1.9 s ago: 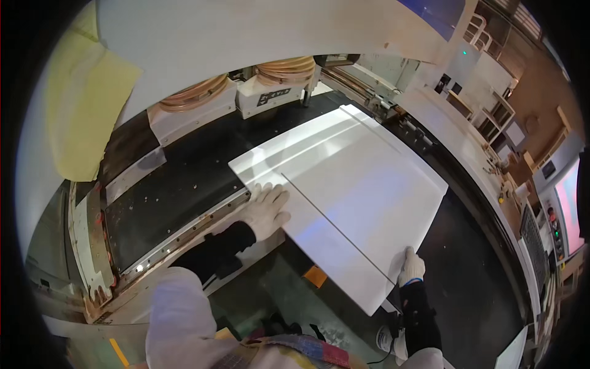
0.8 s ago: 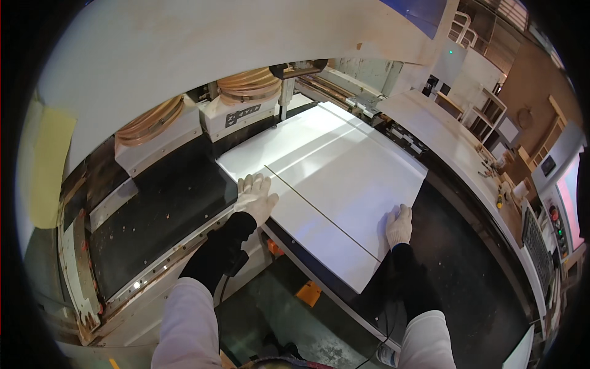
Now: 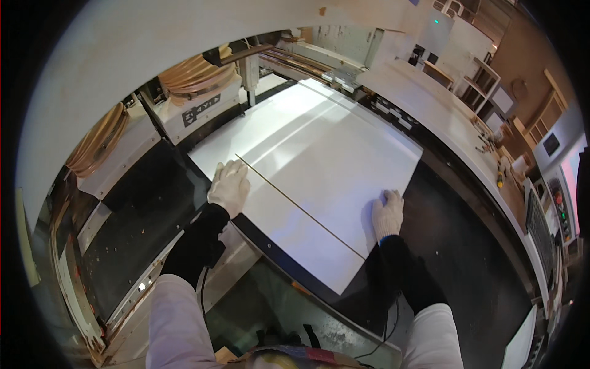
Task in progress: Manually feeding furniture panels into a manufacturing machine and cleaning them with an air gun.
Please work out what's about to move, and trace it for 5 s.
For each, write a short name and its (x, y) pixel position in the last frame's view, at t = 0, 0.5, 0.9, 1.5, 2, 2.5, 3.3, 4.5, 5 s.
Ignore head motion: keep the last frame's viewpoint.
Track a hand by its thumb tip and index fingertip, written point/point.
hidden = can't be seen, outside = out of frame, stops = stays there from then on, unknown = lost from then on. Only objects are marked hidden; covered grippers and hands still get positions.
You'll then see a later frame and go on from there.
white grooved panel: (312, 173) (310, 172) (309, 176) (320, 194) (308, 175) (311, 171) (310, 174) (314, 163) (314, 163)
left hand: (245, 183)/(244, 168) (250, 189)/(256, 178) (250, 188)/(256, 182) (257, 181)/(259, 174) (253, 188)/(253, 186) (255, 186)/(257, 183) (254, 188)/(257, 185) (219, 327)/(221, 319) (319, 363)/(322, 352)
right hand: (379, 200)/(386, 193) (394, 188)/(399, 183) (394, 191)/(397, 187) (401, 177)/(404, 174) (395, 183)/(399, 182) (397, 183)/(399, 181) (395, 185)/(399, 182) (362, 316)/(377, 307) outside/(377, 364)

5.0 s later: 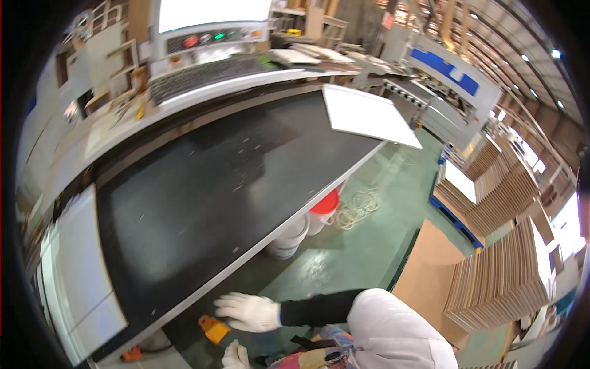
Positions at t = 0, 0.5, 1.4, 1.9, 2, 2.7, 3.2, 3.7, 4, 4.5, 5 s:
white grooved panel with drilled holes: hidden hidden (424, 88) (424, 88) (424, 88) (424, 88) (424, 88) (425, 90) (423, 90) (425, 96) (425, 101)
left hand: (245, 348)/(237, 341) (392, 234)/(388, 231) (442, 166)/(439, 168) (428, 143)/(424, 145) (433, 138)/(429, 140) (436, 120)/(434, 121) (437, 106)/(435, 107) (429, 97)/(431, 101) (429, 98)/(431, 100) (434, 102)/(435, 107) (438, 105)/(438, 110)
right hand: (237, 321)/(227, 309) (421, 243)/(417, 247) (442, 237)/(443, 239) (449, 158)/(449, 160) (450, 155)/(449, 158) (448, 124)/(447, 125) (441, 108)/(440, 110) (433, 96)/(434, 95) (432, 94)/(432, 95) (435, 97)/(434, 99) (436, 99)/(436, 102)

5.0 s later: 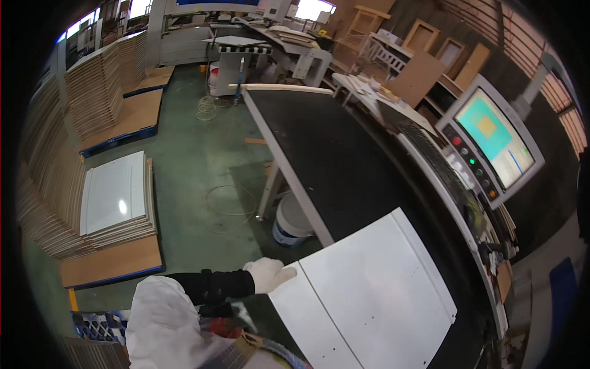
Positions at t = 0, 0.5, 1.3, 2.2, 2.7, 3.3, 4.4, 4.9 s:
white grooved panel with drilled holes: (369, 300) (310, 166) (293, 100) (338, 140) stops
left hand: (301, 271)/(281, 277) (228, 154)/(219, 171) (234, 108)/(227, 120) (259, 215)/(262, 213) (255, 360)/(257, 356) unknown
right hand: outside (412, 259)/(400, 271) (356, 161)/(357, 176) (230, 347)/(232, 355) unknown

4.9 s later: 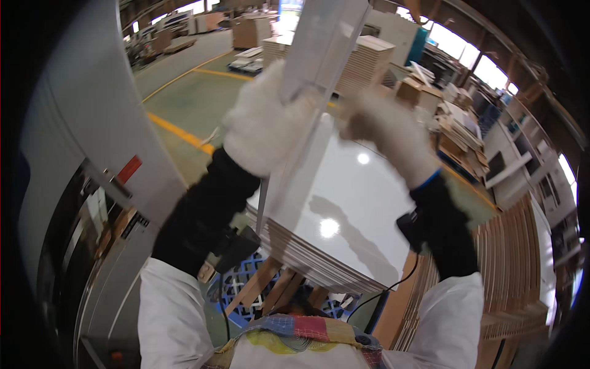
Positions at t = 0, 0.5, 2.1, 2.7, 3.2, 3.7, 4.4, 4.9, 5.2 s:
white grooved panel: (309, 92) (294, 92) hidden hidden hidden hidden hidden hidden hidden
left hand: (314, 103)/(304, 74) (240, 77)/(243, 66) unknown
right hand: (349, 127)/(349, 118) (255, 237)/(267, 220) (153, 316)/(157, 298) (95, 335)/(106, 330) (69, 312)/(77, 307) (68, 312)/(69, 307) (89, 346)/(84, 338) (80, 335)/(78, 330) (80, 334)/(78, 330)

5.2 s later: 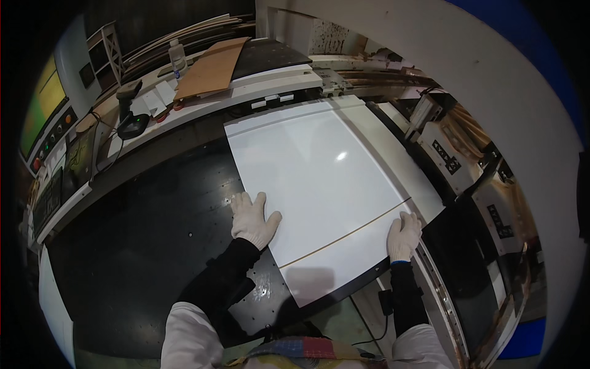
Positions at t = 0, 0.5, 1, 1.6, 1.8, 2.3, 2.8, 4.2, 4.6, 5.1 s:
white grooved panel: (324, 186) (330, 181) (332, 203) (331, 188) (324, 189) (328, 187) (325, 189) hidden hidden hidden
left hand: (277, 216)/(262, 198) (282, 213)/(270, 195) (281, 203)/(271, 189) (282, 207)/(273, 195) (283, 207)/(275, 196) (284, 207)/(276, 196) (283, 207)/(275, 196) outside outside unknown
right hand: (399, 222)/(404, 215) (404, 220)/(407, 214) (410, 219)/(418, 214) (410, 224)/(413, 219) (410, 225)/(413, 220) (408, 223)/(411, 217) (407, 223)/(409, 218) outside unknown

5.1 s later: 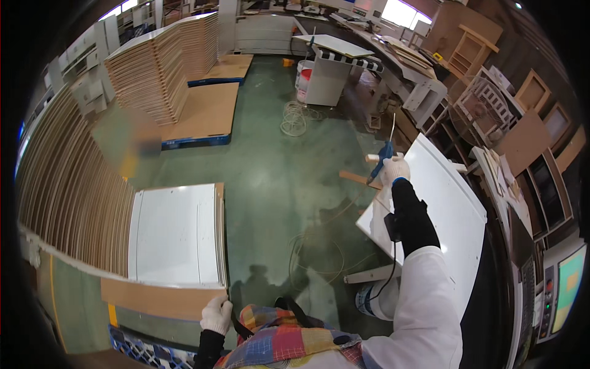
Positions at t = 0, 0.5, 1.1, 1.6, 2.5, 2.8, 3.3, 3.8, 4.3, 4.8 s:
white grooved panel with drilled holes: (442, 217) (442, 217) (421, 222) (425, 227) (422, 213) (425, 215) (424, 220) (439, 239) (453, 251) (453, 251)
blue air gun: (383, 158) (396, 135) (479, 255) (494, 250) (472, 187) (451, 168) (441, 266) outside outside hidden
left hand: (227, 305)/(224, 299) (286, 217)/(293, 189) (381, 270)/(401, 257) (368, 241)/(384, 238) (371, 243)/(385, 237) (357, 242)/(374, 234) (355, 216)/(354, 227) (346, 205)/(343, 212) (332, 181)/(324, 181) (327, 178)/(321, 176)
right hand: (381, 160)/(384, 162) (383, 168)/(389, 178) (466, 274)/(458, 279) (483, 260)/(478, 269) (462, 195)/(459, 203) (441, 183)/(439, 196) (418, 297)/(411, 311) outside outside unknown

